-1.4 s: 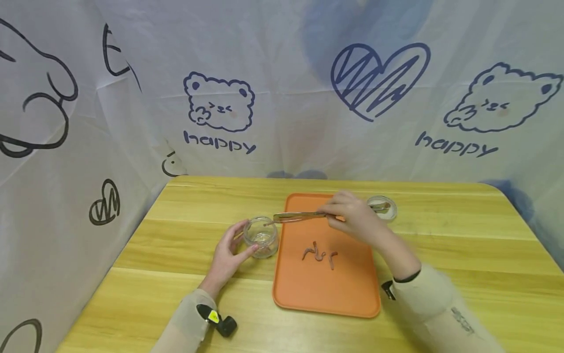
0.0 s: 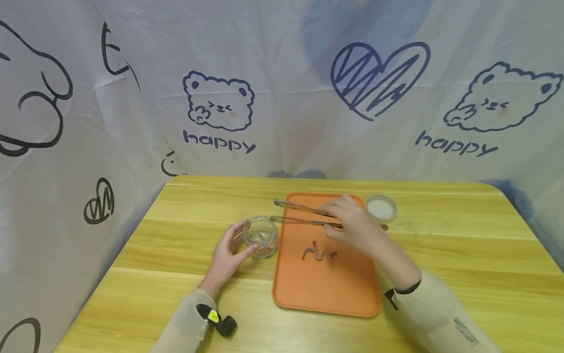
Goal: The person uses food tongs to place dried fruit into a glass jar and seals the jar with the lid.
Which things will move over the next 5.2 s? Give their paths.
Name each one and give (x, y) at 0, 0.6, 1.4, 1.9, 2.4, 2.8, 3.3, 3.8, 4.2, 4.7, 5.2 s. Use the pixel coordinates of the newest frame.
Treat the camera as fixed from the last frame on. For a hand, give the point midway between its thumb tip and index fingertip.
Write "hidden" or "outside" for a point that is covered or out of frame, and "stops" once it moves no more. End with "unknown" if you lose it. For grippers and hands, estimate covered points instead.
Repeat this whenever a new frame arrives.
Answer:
metal food tongs: (330, 219) (376, 226) (390, 249) (390, 248) (392, 247) (393, 241) (371, 226) (334, 216) (319, 217) (313, 221) (318, 221)
dried fruit strip: (331, 258) (331, 258) (331, 258) (331, 259) (330, 255) (329, 247) (307, 227) (274, 216) (261, 222) (258, 230) hidden
right hand: (316, 216) (359, 224) (372, 245) (372, 246) (371, 245) (372, 238) (351, 224) (321, 214) (307, 218) stops

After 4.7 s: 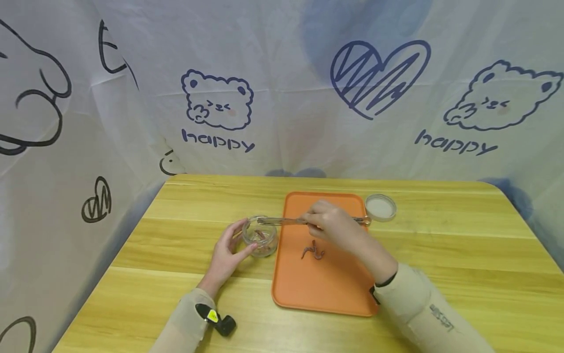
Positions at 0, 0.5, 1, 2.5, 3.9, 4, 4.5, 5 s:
metal food tongs: (312, 221) (317, 220) (347, 221) (372, 244) (319, 213) (314, 215) (307, 219) (314, 217)
dried fruit strip: (316, 252) (316, 252) (316, 252) (323, 249) (271, 218) (268, 220) (261, 230) hidden
right hand: (301, 221) (305, 220) (331, 220) (358, 243) (309, 217) (305, 218) (297, 220) (304, 219)

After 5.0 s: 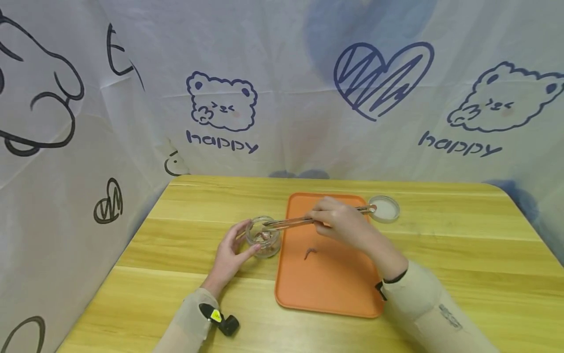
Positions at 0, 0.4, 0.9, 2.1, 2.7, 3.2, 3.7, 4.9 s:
metal food tongs: (317, 218) (354, 223) (364, 240) (361, 231) (323, 218) (314, 221) (319, 224) (332, 230)
dried fruit strip: (309, 252) (309, 252) (309, 252) (304, 240) (266, 224) (262, 230) hidden hidden
right hand: (307, 219) (339, 224) (349, 238) (346, 231) (311, 217) (303, 221) (307, 222) (318, 228)

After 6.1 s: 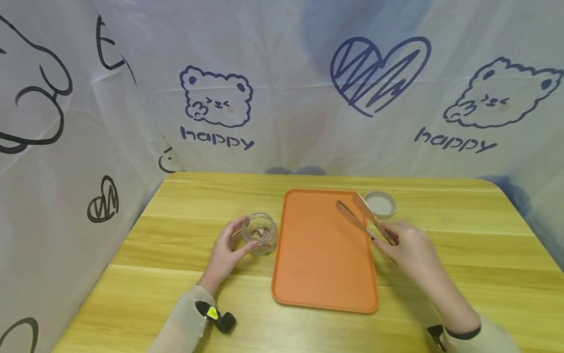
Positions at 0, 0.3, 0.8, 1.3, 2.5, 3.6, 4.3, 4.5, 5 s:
metal food tongs: (381, 234) (402, 244) (417, 268) (408, 281) (404, 271) stops
small glass jar: (259, 233) (259, 233) (259, 233) (259, 233) (259, 233) (259, 233) (270, 228) (270, 230) (279, 234)
round white jar lid: (380, 205) (380, 205) (380, 205) (380, 205) (380, 205) (371, 196) (312, 216) (308, 218) (309, 213)
left hand: (251, 227) (251, 227) (251, 227) (251, 228) (251, 227) (259, 230) (271, 225) (272, 227) (278, 230)
right hand: (368, 231) (384, 238) (398, 257) (390, 265) (382, 200) (367, 194) (312, 212) (307, 214) (300, 211)

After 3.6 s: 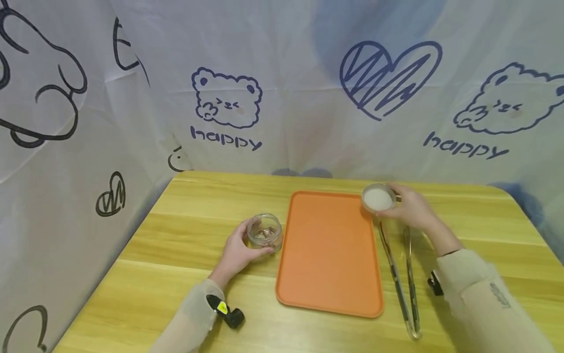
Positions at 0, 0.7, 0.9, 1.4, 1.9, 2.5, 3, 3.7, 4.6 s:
small glass jar: (264, 233) (276, 228) (276, 230) (285, 234) (287, 239) (287, 245) (286, 240) (286, 234) (287, 231)
round white jar lid: (378, 199) (318, 218) (314, 220) (315, 214) (297, 229) (295, 240) (293, 234) (293, 225) (293, 220)
left hand: (265, 230) (277, 225) (278, 227) (284, 231) (286, 233) (289, 237) (288, 233) (288, 228) (290, 223)
right hand: (374, 197) (318, 213) (313, 216) (306, 212) (289, 225) (285, 235) (286, 227) (294, 222) (297, 217)

